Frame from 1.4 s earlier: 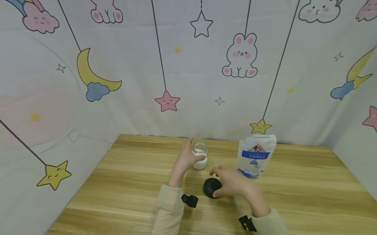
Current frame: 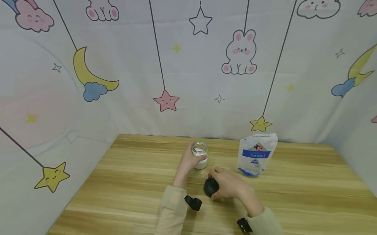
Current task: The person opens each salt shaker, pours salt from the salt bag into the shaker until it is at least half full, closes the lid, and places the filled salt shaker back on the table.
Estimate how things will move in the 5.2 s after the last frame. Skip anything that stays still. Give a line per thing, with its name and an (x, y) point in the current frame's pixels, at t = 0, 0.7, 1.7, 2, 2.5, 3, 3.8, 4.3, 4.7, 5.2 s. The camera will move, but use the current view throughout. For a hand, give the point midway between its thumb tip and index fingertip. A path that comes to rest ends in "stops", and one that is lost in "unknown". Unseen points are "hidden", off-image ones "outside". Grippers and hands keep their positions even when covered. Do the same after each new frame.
black salt shaker lid: (212, 187) (213, 184) (216, 167) (216, 162) (213, 157) (209, 150) (205, 146) (201, 144) stops
right hand: (206, 187) (207, 183) (209, 165) (209, 161) (207, 156) (204, 149) (200, 145) (196, 143) stops

